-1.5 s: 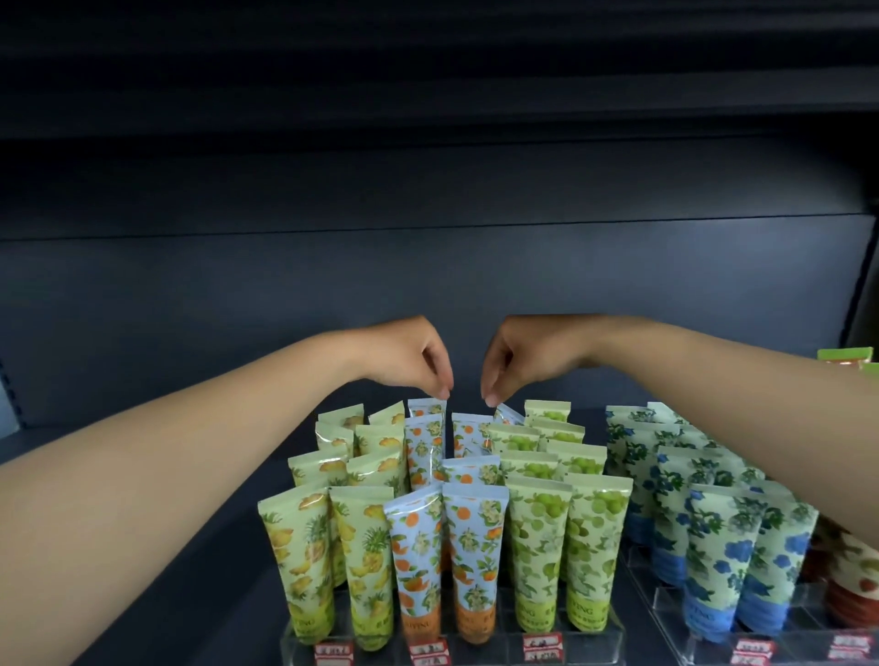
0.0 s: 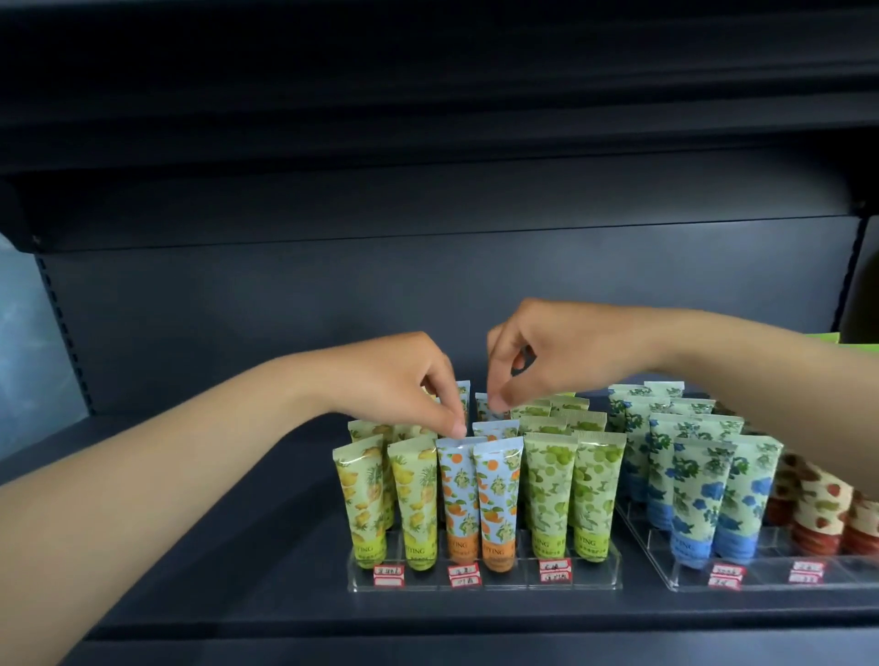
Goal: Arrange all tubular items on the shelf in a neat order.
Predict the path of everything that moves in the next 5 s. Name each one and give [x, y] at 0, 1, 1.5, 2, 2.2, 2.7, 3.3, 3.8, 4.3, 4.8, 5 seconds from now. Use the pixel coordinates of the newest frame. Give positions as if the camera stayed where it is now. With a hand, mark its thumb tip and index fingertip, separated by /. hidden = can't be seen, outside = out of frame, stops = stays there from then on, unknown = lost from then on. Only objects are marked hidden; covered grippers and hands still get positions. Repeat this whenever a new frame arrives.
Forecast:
blue orange-print tube: hidden [480, 425] [496, 424] [495, 424] [490, 426] [468, 430] [456, 431] stops
left hand: [477, 431]/[475, 436] [488, 401]/[478, 392] [503, 413]/[497, 403] [508, 423]/[501, 414] [497, 418]/[488, 411] [475, 418]/[468, 410] [463, 423]/[452, 421] [470, 423]/[462, 422] [475, 427]/[467, 426] [468, 376]/[466, 379] [469, 385]/[465, 387]
right hand: [480, 409]/[486, 416] [484, 436]/[488, 426] [511, 404]/[505, 399] [514, 402]/[505, 395] [511, 410]/[504, 402] [475, 431]/[482, 427] [470, 428]/[486, 426] [475, 426]/[488, 424] [475, 425]/[484, 423] [486, 384]/[486, 382] [483, 392]/[484, 388]

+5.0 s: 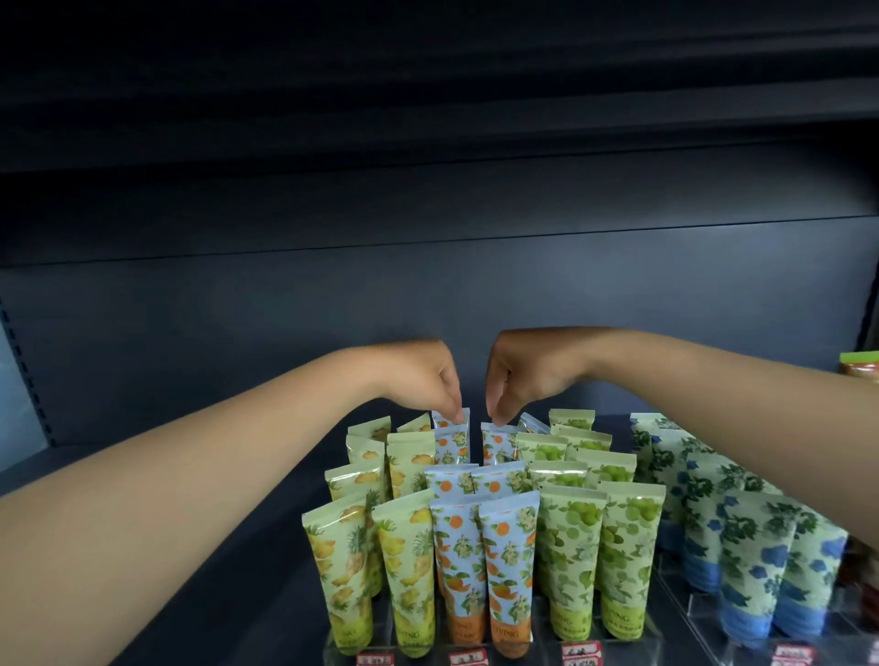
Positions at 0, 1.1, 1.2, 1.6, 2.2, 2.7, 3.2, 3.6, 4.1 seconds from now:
left hand: [469, 415]/[464, 416] [473, 425]/[476, 425] [475, 426]/[475, 427] [471, 429]/[478, 432] [474, 426]/[474, 429] [469, 430]/[467, 431] [448, 417]/[454, 411] [466, 428]/[465, 422] [470, 436]/[464, 430]
right hand: [485, 423]/[486, 418] [465, 439]/[483, 433] [466, 441]/[483, 434] [467, 445]/[483, 439] [475, 433]/[489, 429] [478, 425]/[490, 423] [477, 448]/[485, 443] stops

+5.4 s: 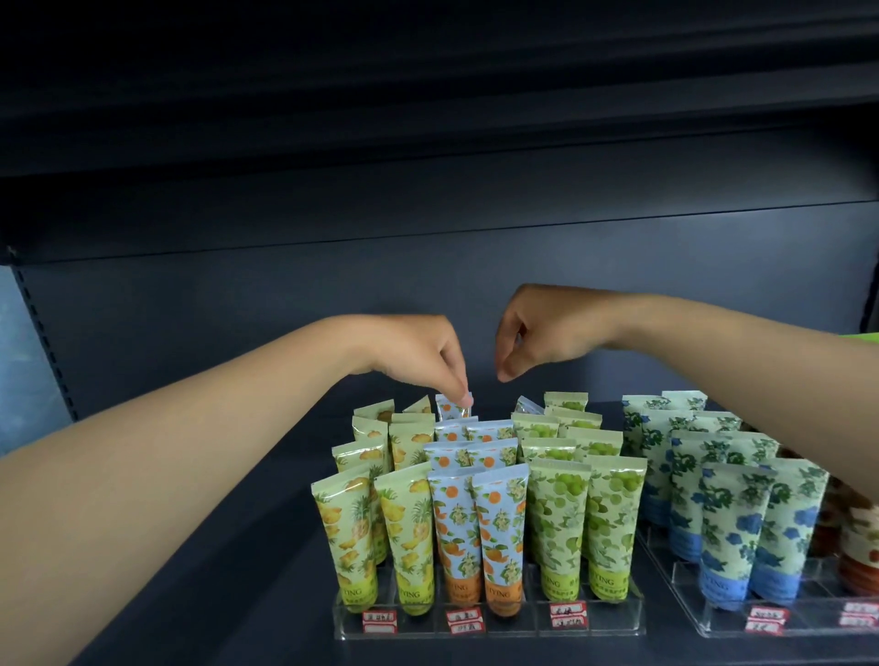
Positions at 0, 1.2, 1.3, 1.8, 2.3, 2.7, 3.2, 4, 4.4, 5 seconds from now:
blue orange-print tube: [529, 406] [489, 410] [492, 410] [480, 412] [488, 410] stops
green grape-print tube: [574, 419] [574, 419] [574, 419] [574, 419] [574, 419] [574, 419] [551, 424] hidden hidden [578, 406]
green grape-print tube: [566, 401] [566, 401] [566, 401] [566, 401] [566, 401] [566, 401] [580, 413] [573, 404] [581, 400] [572, 402]
left hand: [475, 401]/[472, 407] [463, 406]/[462, 398] [462, 405]/[462, 399] [459, 406]/[458, 404] [475, 397]/[473, 397] [543, 396]/[549, 400] [549, 420]/[563, 425] [549, 394]/[555, 398] [562, 395]/[560, 400] [570, 400]/[572, 405]
right hand: [489, 379]/[493, 376] [452, 411]/[468, 404] [457, 411]/[468, 405] [476, 417]/[478, 408] [532, 379]/[526, 373] [565, 383]/[559, 382] [571, 411]/[575, 405] [564, 406]/[576, 402] [581, 405]/[573, 397] [585, 431]/[590, 421]

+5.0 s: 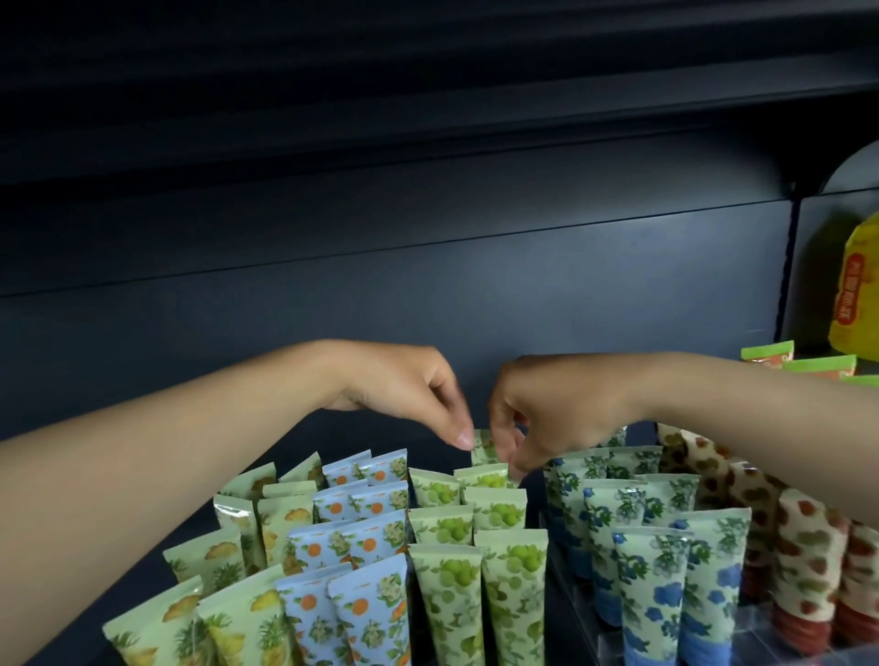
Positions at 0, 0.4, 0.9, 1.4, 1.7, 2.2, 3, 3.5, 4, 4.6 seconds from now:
green grape-print tube: [488, 449] [464, 459] [443, 456] [439, 454] [441, 452] [455, 437] stops
left hand: [474, 446]/[478, 450] [467, 456]/[468, 459] [440, 451]/[434, 456] [437, 454]/[435, 458] [439, 450]/[441, 453] [451, 484]/[450, 477] [446, 471]/[441, 474] [283, 431]/[290, 431] [265, 471]/[266, 474] [262, 462]/[269, 473]
right hand: [492, 482]/[496, 471] [467, 450]/[473, 448] [471, 447]/[476, 439] [475, 445]/[479, 440] [480, 438]/[478, 434] [471, 466]/[478, 460] [480, 457]/[482, 457] [350, 441]/[349, 439] [279, 460]/[281, 460] [282, 465]/[286, 464]

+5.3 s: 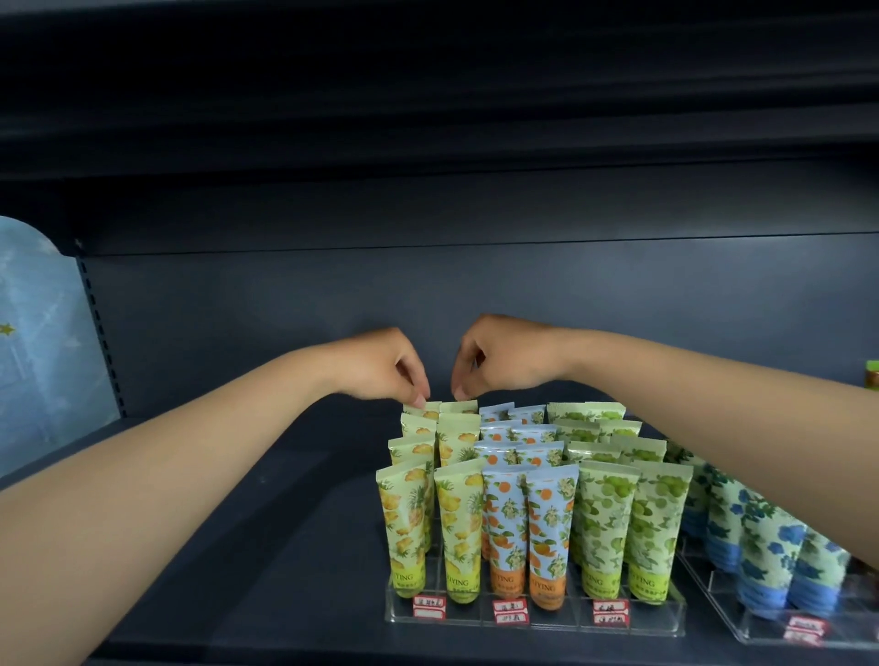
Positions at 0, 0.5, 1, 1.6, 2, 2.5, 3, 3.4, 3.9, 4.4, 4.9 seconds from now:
left hand: [430, 402]/[433, 400] [425, 421]/[426, 424] [424, 422]/[423, 426] [426, 418]/[425, 423] [429, 427]/[420, 436] [418, 442]/[415, 447] [427, 437]/[429, 439] [424, 469]/[416, 468] [420, 466]/[419, 473] [415, 473]/[411, 472] [415, 476]/[415, 464]
right hand: [448, 390]/[447, 392] [444, 413]/[447, 414] [444, 415]/[446, 415] [443, 411]/[441, 411] [443, 425]/[446, 422] [440, 436]/[449, 435] [442, 426]/[444, 429] [440, 487]/[445, 473] [431, 473]/[441, 470] [434, 471]/[443, 466] [434, 466]/[443, 459]

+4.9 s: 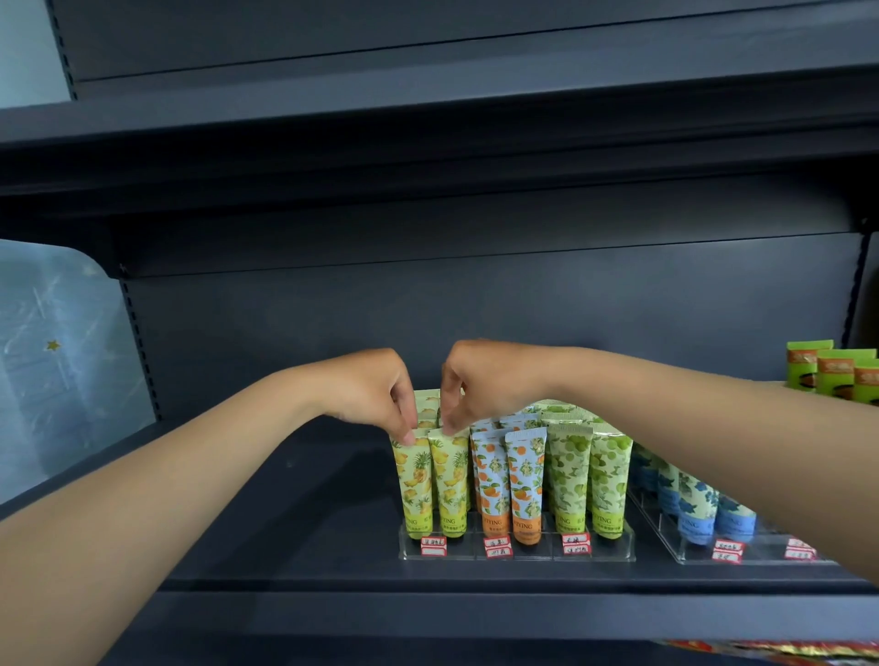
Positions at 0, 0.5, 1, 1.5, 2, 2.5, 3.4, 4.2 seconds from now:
left hand: [420, 441]/[419, 433] [496, 431]/[490, 425] [495, 441]/[485, 440] [460, 393]/[461, 398] [419, 417]/[421, 417] [419, 420]/[417, 421] [463, 402]/[463, 405] [490, 404]/[488, 409]
right hand: [434, 432]/[442, 428] [513, 438]/[516, 433] [508, 437]/[512, 432] [488, 396]/[485, 400] [444, 413]/[443, 411] [440, 412]/[441, 410] [489, 399]/[489, 398] [509, 402]/[509, 400]

